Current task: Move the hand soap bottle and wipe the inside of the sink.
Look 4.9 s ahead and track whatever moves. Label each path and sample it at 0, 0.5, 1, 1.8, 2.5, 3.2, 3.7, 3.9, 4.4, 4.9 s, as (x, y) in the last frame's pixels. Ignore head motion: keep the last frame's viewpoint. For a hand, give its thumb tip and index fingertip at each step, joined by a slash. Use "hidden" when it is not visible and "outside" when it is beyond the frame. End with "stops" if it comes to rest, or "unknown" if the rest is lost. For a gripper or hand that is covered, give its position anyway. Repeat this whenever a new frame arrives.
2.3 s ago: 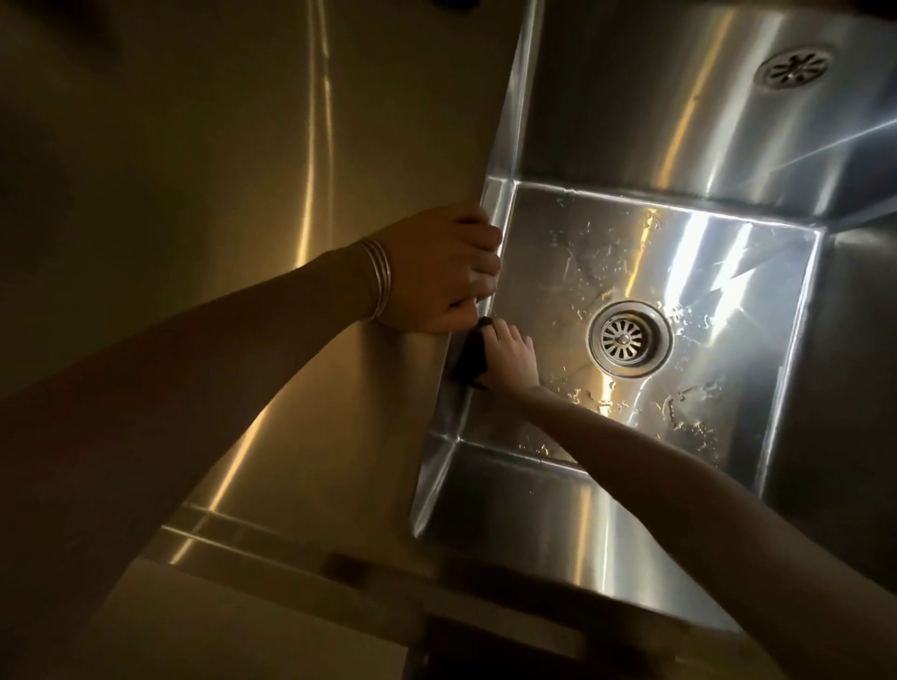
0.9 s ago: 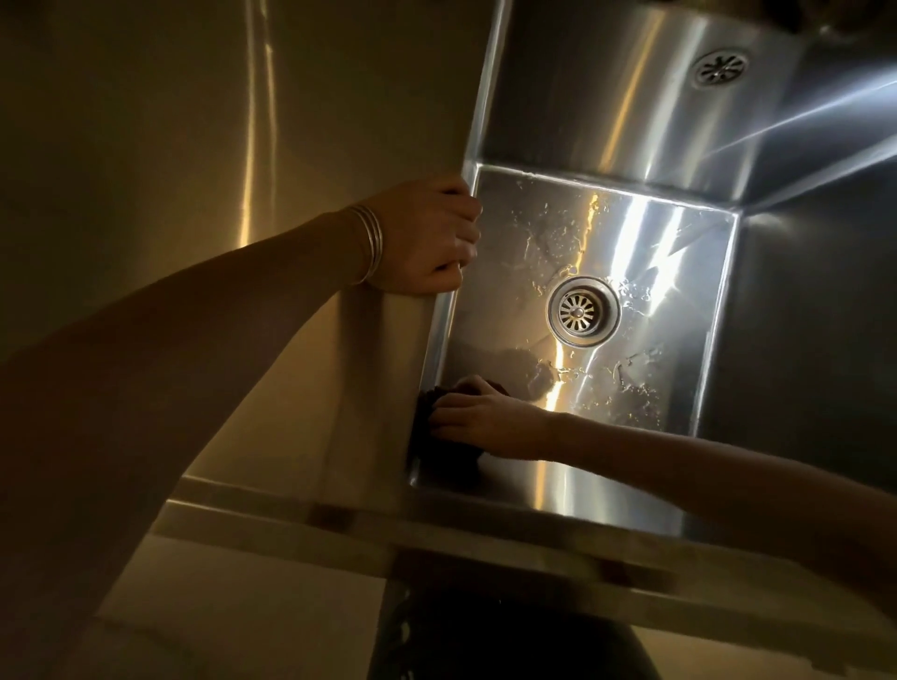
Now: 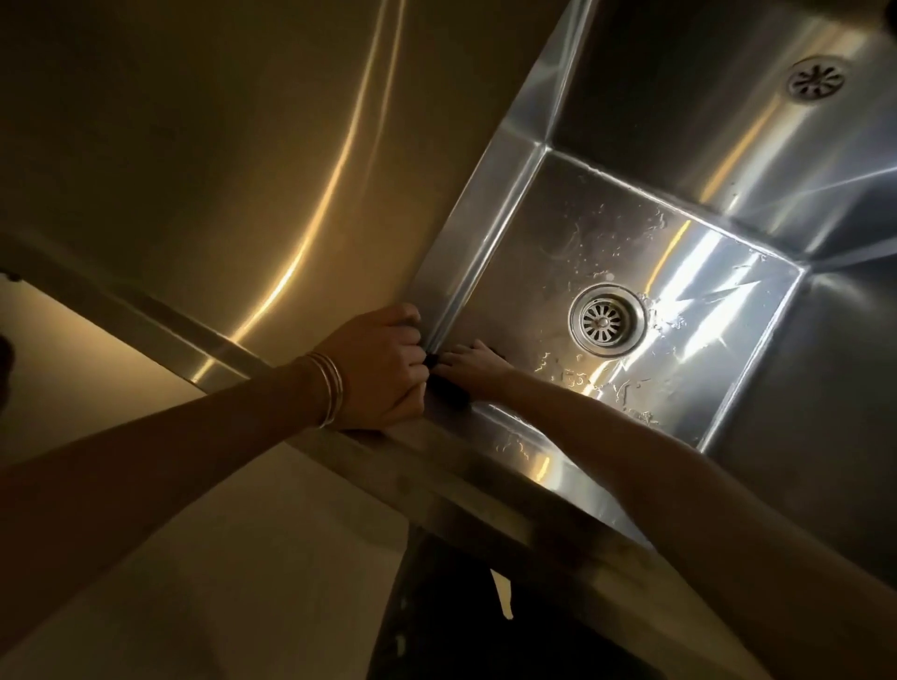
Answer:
dark brown cleaning cloth: (448, 381) (480, 399) (525, 423) (549, 436) (628, 490) (699, 533) (650, 492) (650, 480) (688, 483) (679, 479)
left hand: (429, 372)/(402, 380) (429, 374)/(406, 383) (484, 417)/(447, 418) (563, 462)/(513, 466) (572, 473)/(529, 459) (570, 473)/(534, 457) (572, 471)/(540, 458) (592, 487)/(562, 462) (623, 462)/(651, 465) (642, 478)/(694, 498)
right hand: (456, 383)/(429, 363) (493, 405)/(464, 384) (543, 436)/(507, 408) (569, 446)/(533, 421) (640, 506)/(597, 473) (686, 540)/(655, 517) (656, 499)/(625, 465) (661, 504)/(632, 478) (817, 631)/(788, 604) (830, 650)/(788, 613)

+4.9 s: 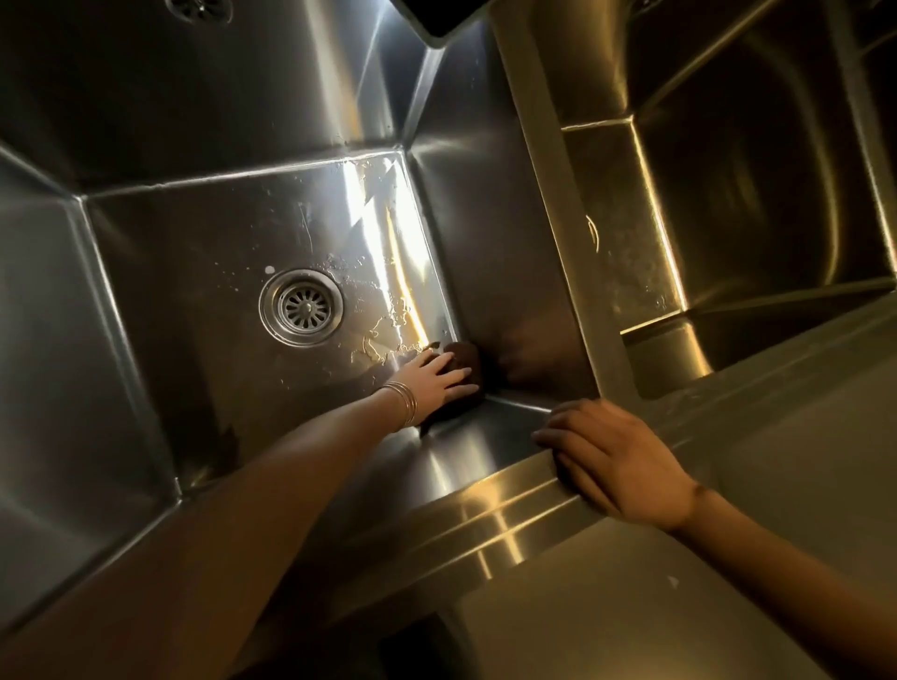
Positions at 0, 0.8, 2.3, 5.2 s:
dark brown cleaning cloth: (454, 377) (497, 307) (414, 307) hidden
left hand: (437, 398)/(476, 377) (484, 306)/(503, 290) (433, 323)/(440, 291) unknown
right hand: (556, 446)/(537, 432) (554, 449)/(538, 444) (538, 410)/(538, 403) unknown

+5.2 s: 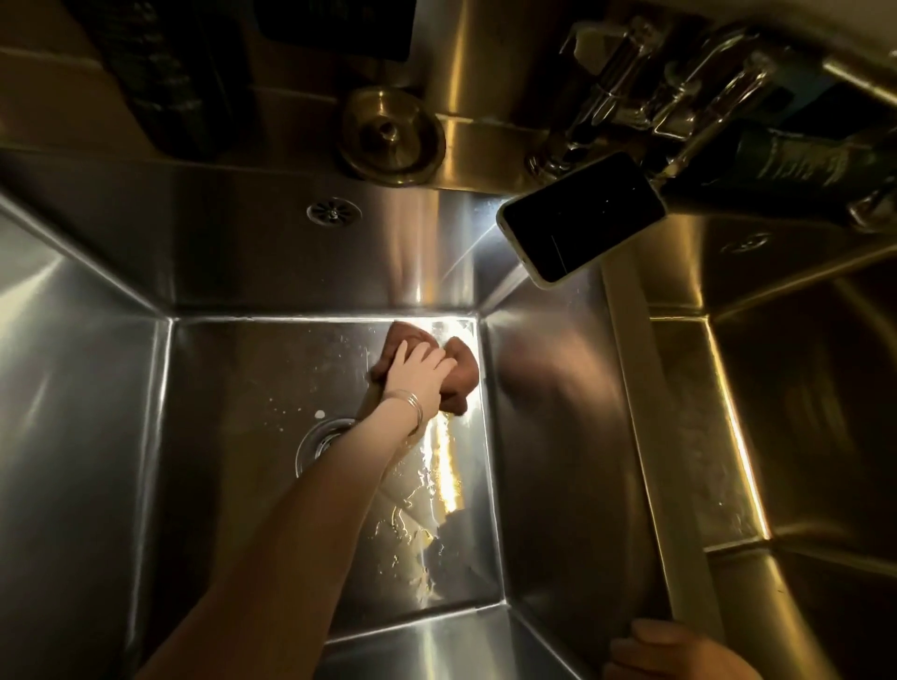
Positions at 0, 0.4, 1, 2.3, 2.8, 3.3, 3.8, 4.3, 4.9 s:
dark brown cleaning cloth: hidden hidden (430, 381) (370, 359) (338, 352) (335, 288) (219, 333) (228, 385) (280, 388)

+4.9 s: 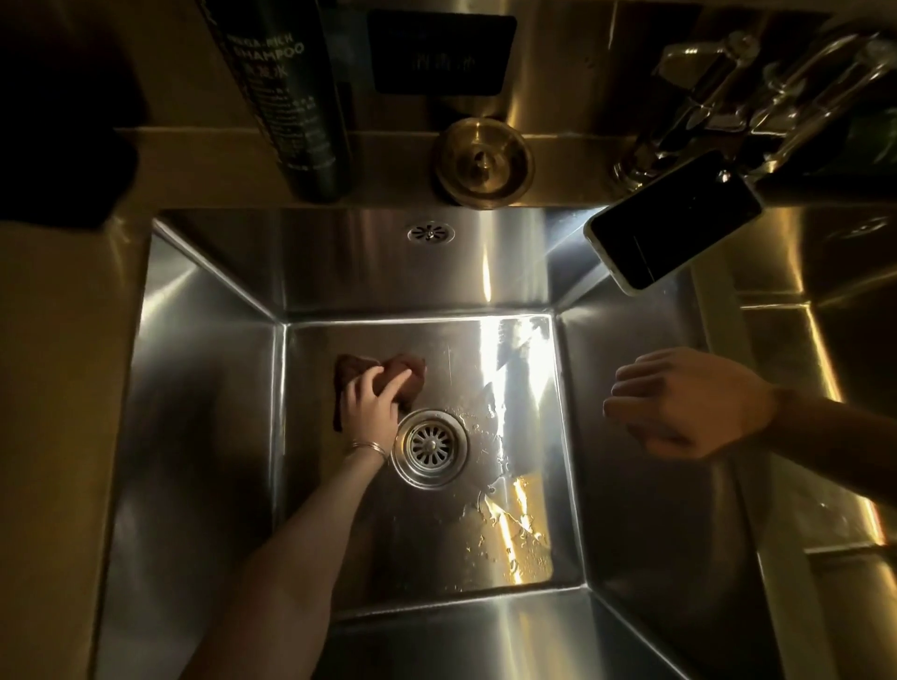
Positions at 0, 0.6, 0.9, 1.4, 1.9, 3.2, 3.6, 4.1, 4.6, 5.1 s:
dark brown cleaning cloth: (378, 386) (491, 434) (495, 432) (499, 482) (524, 496) (487, 532) (418, 546) (399, 607) (399, 607) (404, 580)
left hand: (389, 405)/(403, 373) (497, 464)/(525, 443) (515, 476)/(519, 427) (496, 527)/(516, 483) (519, 536)/(547, 494) (459, 568)/(499, 539) (386, 576)/(432, 548) (372, 628)/(362, 552) outside/(304, 645) outside/(283, 646)
right hand: (628, 437)/(625, 425) (622, 437)/(619, 423) (620, 432)/(621, 420) (620, 435)/(623, 419) outside outside outside (499, 648)/(461, 616) (443, 593)/(414, 584) (415, 604)/(384, 561)

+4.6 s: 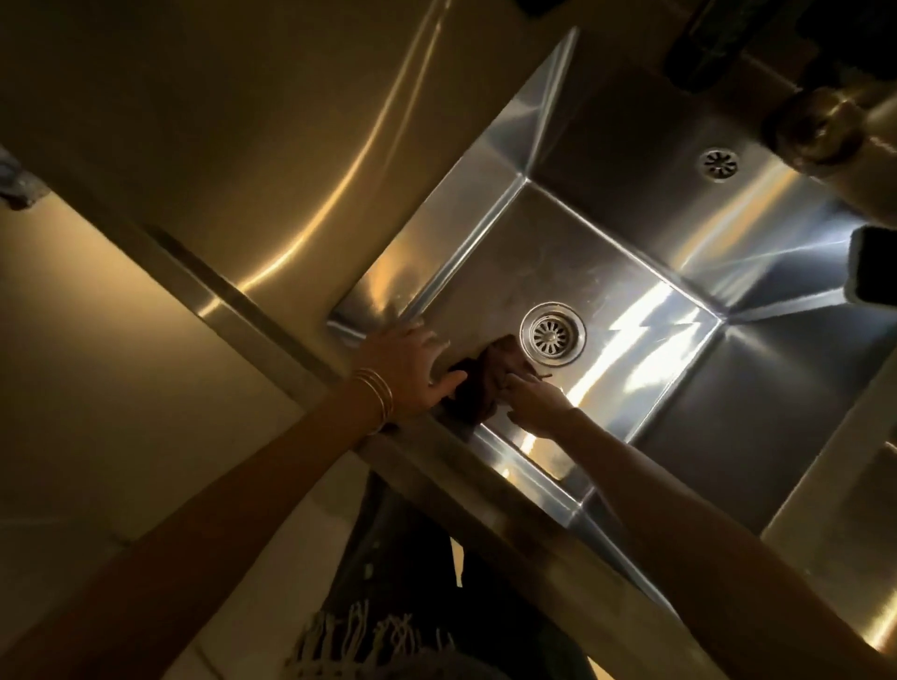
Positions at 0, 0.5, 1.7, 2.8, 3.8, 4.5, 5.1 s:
dark brown cleaning cloth: (488, 380) (491, 379) (457, 332) (492, 380) (479, 373) (505, 277) (496, 275)
left hand: (461, 373)/(449, 338) (446, 364)/(441, 327) (421, 348)/(427, 324) (422, 346)/(407, 361) (424, 344)/(411, 354) (423, 342)/(417, 348) (423, 341)/(410, 356)
right hand: (507, 406)/(489, 390) (474, 406)/(473, 370) (439, 363)/(427, 337) (486, 423)/(469, 396) (471, 404)/(449, 374) (492, 293)/(476, 272) (465, 288)/(467, 265)

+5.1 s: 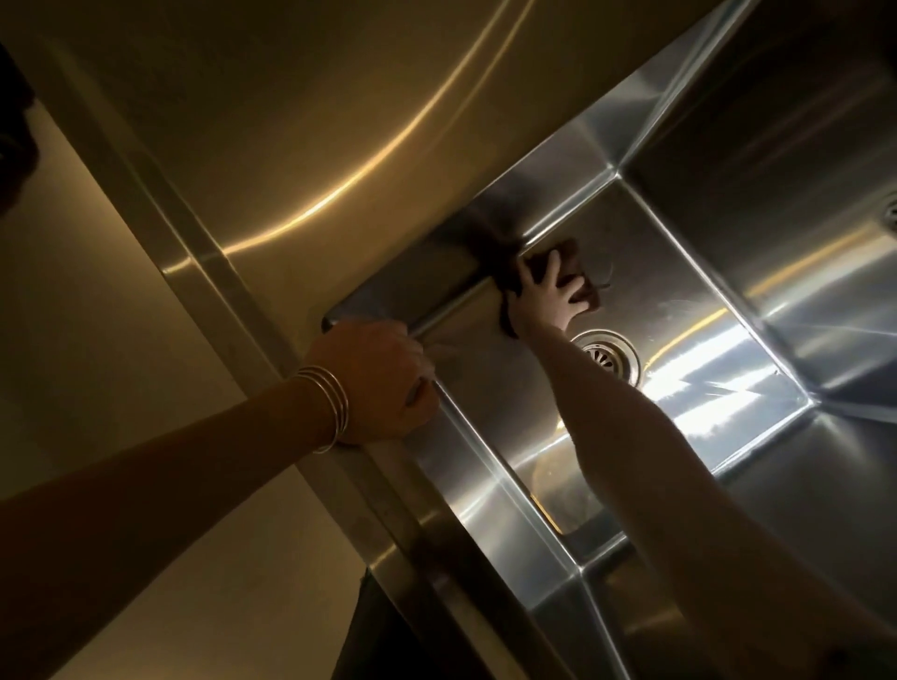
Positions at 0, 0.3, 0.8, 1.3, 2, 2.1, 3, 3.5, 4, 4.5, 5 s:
dark brown cleaning cloth: (549, 287) (502, 398) (481, 375) (470, 359) (620, 480) (638, 472) (592, 478) (589, 488) (572, 492) (611, 478) (611, 543)
left hand: (442, 377)/(423, 379) (440, 381)/(425, 379) (444, 388)/(427, 377) (441, 381)/(430, 377) (442, 375)/(404, 390) (439, 372)/(398, 391) (442, 378)/(411, 378) (440, 374)/(418, 378) (546, 519)/(522, 489) (539, 522)/(515, 498) (537, 516)/(511, 503)
right hand: (508, 292)/(516, 265) (479, 426)/(464, 390) (471, 396)/(451, 364) (458, 385)/(440, 349) (603, 498)/(590, 461) (627, 459)/(631, 440) (593, 472)/(593, 451) (571, 498)/(589, 461) (570, 513)/(552, 458) (575, 486)/(594, 428) (613, 548)/(602, 518)

